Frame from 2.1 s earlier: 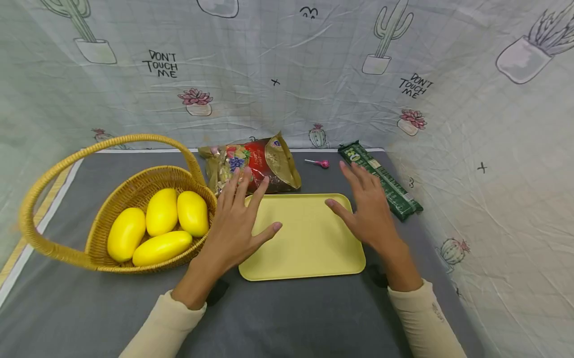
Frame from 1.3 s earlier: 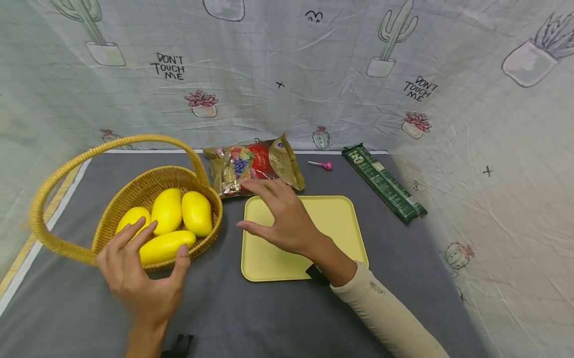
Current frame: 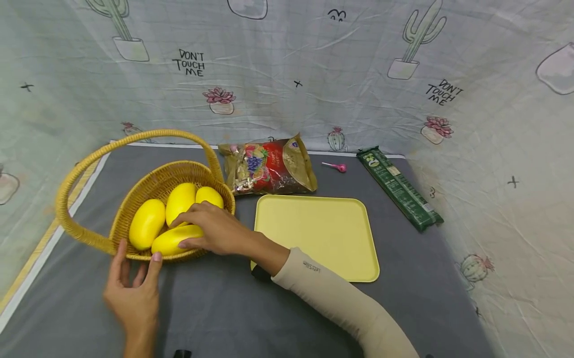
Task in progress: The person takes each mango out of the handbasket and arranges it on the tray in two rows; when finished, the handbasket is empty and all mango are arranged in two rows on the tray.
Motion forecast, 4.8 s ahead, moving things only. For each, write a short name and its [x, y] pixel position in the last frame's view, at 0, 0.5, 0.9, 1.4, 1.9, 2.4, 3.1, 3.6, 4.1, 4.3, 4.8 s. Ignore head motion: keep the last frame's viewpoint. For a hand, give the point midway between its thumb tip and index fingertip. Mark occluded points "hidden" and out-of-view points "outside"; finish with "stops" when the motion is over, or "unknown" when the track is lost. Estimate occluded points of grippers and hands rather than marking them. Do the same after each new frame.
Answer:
yellow mango: [178, 240] [176, 241] [178, 238] [186, 221] [223, 202] [269, 196] [279, 206] [279, 207] [282, 213] stops
right hand: [172, 238] [171, 241] [174, 235] [186, 219] [223, 200] [268, 194] [277, 204] [278, 205] [253, 201] [229, 201] [194, 205]

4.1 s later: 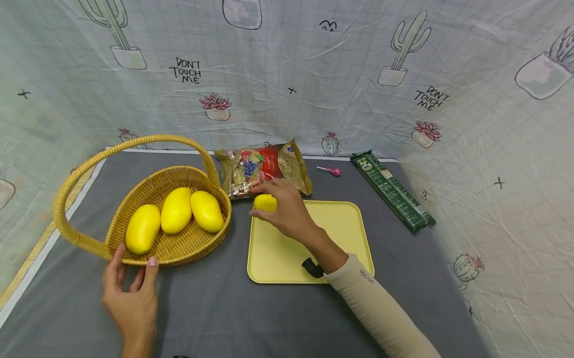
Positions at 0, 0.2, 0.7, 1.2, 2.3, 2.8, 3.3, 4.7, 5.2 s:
yellow mango: [207, 212] [207, 212] [203, 210] [201, 210] [199, 204] [229, 200] [269, 198] [328, 210] [328, 208]
right hand: [249, 203] [225, 204] [191, 209] [189, 209] [192, 205] [225, 203] [266, 200] [325, 213] [327, 212]

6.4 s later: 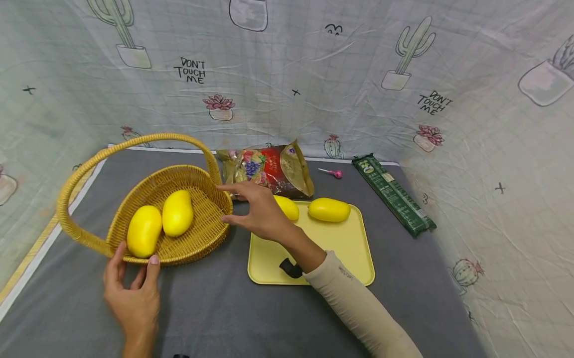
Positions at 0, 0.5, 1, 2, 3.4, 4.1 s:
yellow mango: [178, 213] [178, 213] [177, 215] [176, 210] [263, 224] [277, 234]
right hand: [217, 204] [178, 208] [165, 209] [166, 212] [263, 229] [275, 239]

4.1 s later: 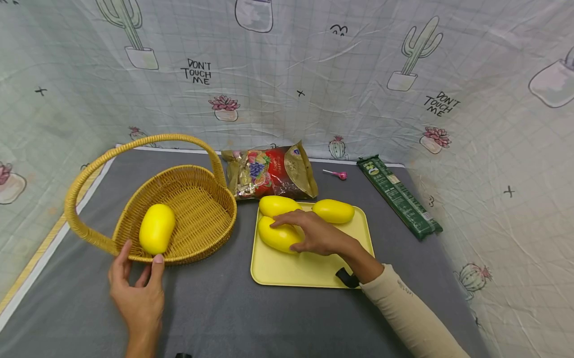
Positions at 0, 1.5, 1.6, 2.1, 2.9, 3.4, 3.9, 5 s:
yellow mango: [157, 229] [157, 229] [157, 229] [157, 231] [170, 218] [193, 210] [227, 217] [318, 224]
right hand: [279, 239] [160, 216] [155, 218] [140, 224] [156, 217] [182, 211] [219, 220] [315, 229]

